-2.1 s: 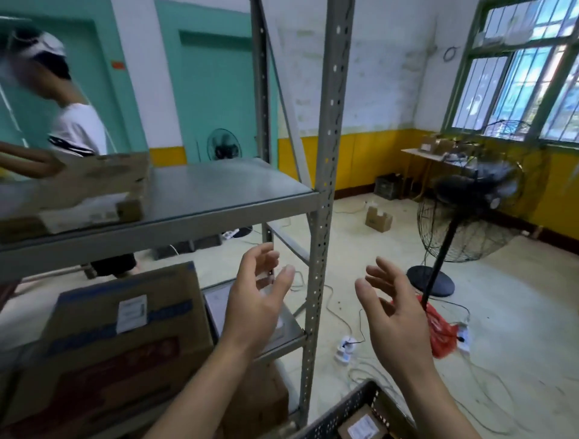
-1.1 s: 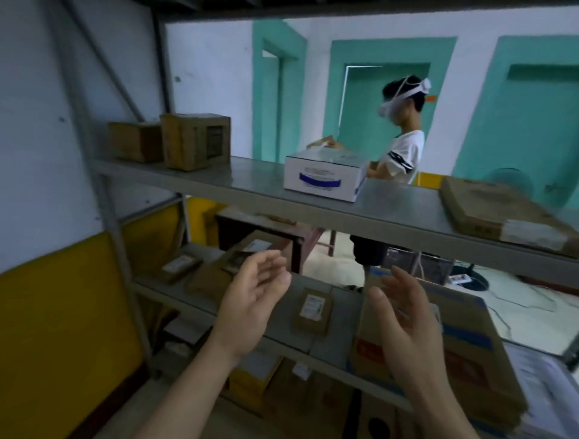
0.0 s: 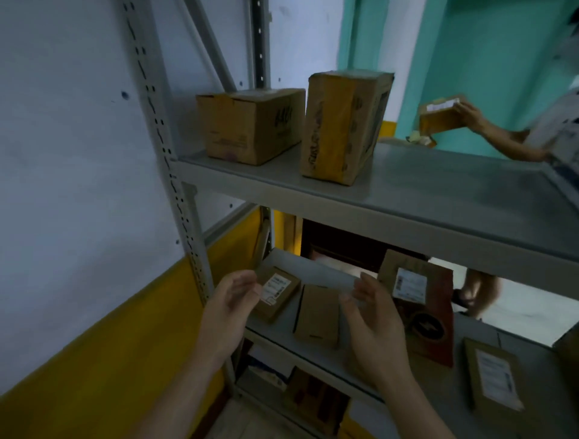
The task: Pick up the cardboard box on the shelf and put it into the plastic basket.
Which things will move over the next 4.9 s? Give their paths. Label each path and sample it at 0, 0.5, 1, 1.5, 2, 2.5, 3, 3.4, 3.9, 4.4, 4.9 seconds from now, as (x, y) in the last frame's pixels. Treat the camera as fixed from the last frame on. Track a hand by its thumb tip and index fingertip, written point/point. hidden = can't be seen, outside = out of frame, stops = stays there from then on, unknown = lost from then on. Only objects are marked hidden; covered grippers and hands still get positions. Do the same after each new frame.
small brown cardboard box with white label: (274, 291) (274, 291) (274, 291) (274, 291) (273, 291) (274, 270) (259, 257) (258, 258) (268, 271) (429, 424) hidden
left hand: (261, 287)/(260, 274) (246, 262)/(243, 256) (250, 271)/(242, 263) (251, 296)/(250, 283) (257, 307)/(260, 290) (251, 285)/(250, 257) (226, 280)/(220, 234) (225, 282)/(217, 233) (230, 297)/(228, 244) outside/(375, 352) unknown
right hand: (345, 294)/(359, 273) (290, 282)/(300, 271) (275, 283)/(294, 279) (264, 292)/(286, 297) (259, 303)/(267, 293) (260, 290)/(283, 275) (242, 288)/(273, 264) (240, 291)/(275, 263) (247, 304)/(277, 276) outside unknown

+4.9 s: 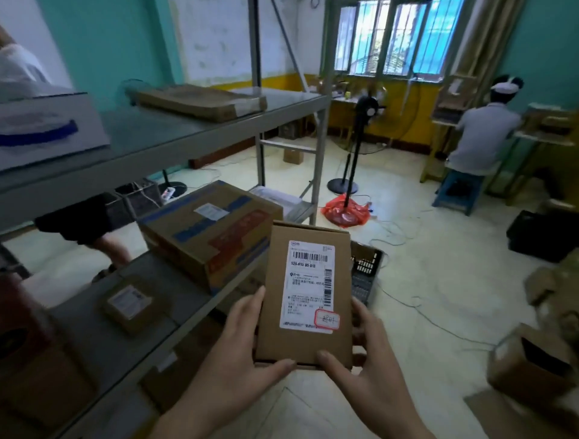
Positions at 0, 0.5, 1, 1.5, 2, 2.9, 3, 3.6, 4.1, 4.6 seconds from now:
small brown cardboard box with white label: (307, 294) (409, 207) (412, 173) (392, 171) (362, 221) (347, 254) (347, 254) (349, 250) (359, 212) (359, 212)
left hand: (296, 355)/(259, 277) (389, 255)/(375, 213) (397, 212)/(387, 187) (380, 204)/(372, 188) (354, 245)/(348, 232) (339, 274)/(335, 261) (338, 273)/(336, 261) (337, 270)/(336, 259) (354, 234)/(348, 226) (367, 172)/(358, 170)
right hand: (316, 357)/(347, 299) (405, 255)/(427, 229) (406, 213)/(423, 193) (386, 201)/(396, 187) (357, 244)/(365, 234) (342, 274)/(351, 267) (341, 274)/(352, 267) (343, 270)/(354, 264) (360, 231)/(368, 229) (377, 178)/(383, 175)

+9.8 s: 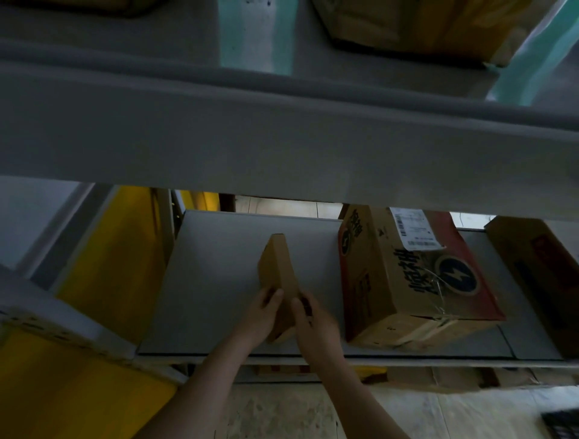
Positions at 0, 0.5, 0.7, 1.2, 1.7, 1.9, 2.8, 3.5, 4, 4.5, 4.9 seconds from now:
small brown cardboard box with white label: (280, 282) (265, 289) (268, 286) (287, 267) (305, 275) (306, 277) (371, 298) outside hidden hidden outside
left hand: (282, 287)/(286, 285) (262, 289)/(253, 267) (253, 289)/(247, 269) (282, 311)/(256, 250) (300, 349)/(283, 252) (298, 352)/(282, 254) (364, 408)/(331, 267) outside unknown
right hand: (295, 298)/(293, 294) (294, 310)/(295, 305) (288, 304)/(306, 291) (307, 309)/(321, 266) (326, 350)/(349, 272) (326, 354)/(352, 272) (389, 411)/(435, 310) outside unknown

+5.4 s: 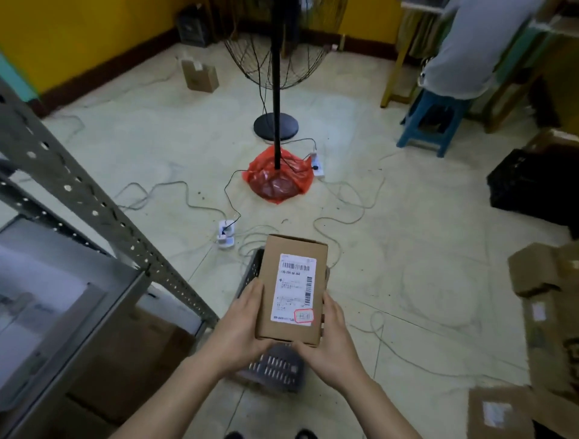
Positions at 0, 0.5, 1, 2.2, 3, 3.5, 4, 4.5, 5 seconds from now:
small brown cardboard box with white label: (293, 290) (271, 303) (268, 298) (267, 290) (267, 294) (267, 294) (267, 294) hidden hidden
left hand: (288, 333)/(267, 273) (264, 329)/(251, 295) (262, 319)/(253, 291) (254, 306)/(251, 287) (249, 256)/(241, 240) (142, 218)/(106, 172) unknown
right hand: (293, 337)/(312, 285) (267, 330)/(280, 301) (265, 320)/(277, 297) (268, 305)/(282, 290) (279, 254)/(293, 234) (222, 207)/(249, 149) unknown

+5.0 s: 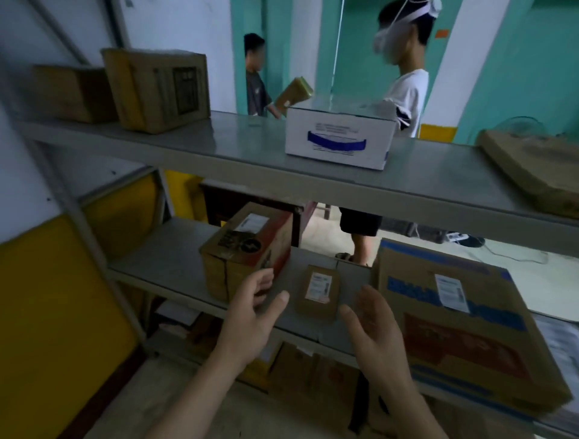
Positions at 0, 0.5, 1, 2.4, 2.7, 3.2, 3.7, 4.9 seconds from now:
brown and red carton with lightning logo: (248, 251) (248, 251) (248, 251) (229, 248) (221, 255) (221, 257) (218, 257) (236, 253)
left hand: (284, 291)/(275, 268) (223, 226)/(219, 220) (223, 220)/(217, 216) (197, 254)/(198, 223) (179, 271)/(178, 232) (176, 275)/(178, 234) (173, 275)/(176, 236) (219, 241)/(223, 225)
right hand: (342, 305)/(359, 281) (274, 237)/(283, 228) (254, 229)/(277, 229) (215, 261)/(258, 241) (197, 281)/(246, 251) (193, 284)/(242, 253) (189, 283)/(241, 253) (231, 248)/(260, 235)

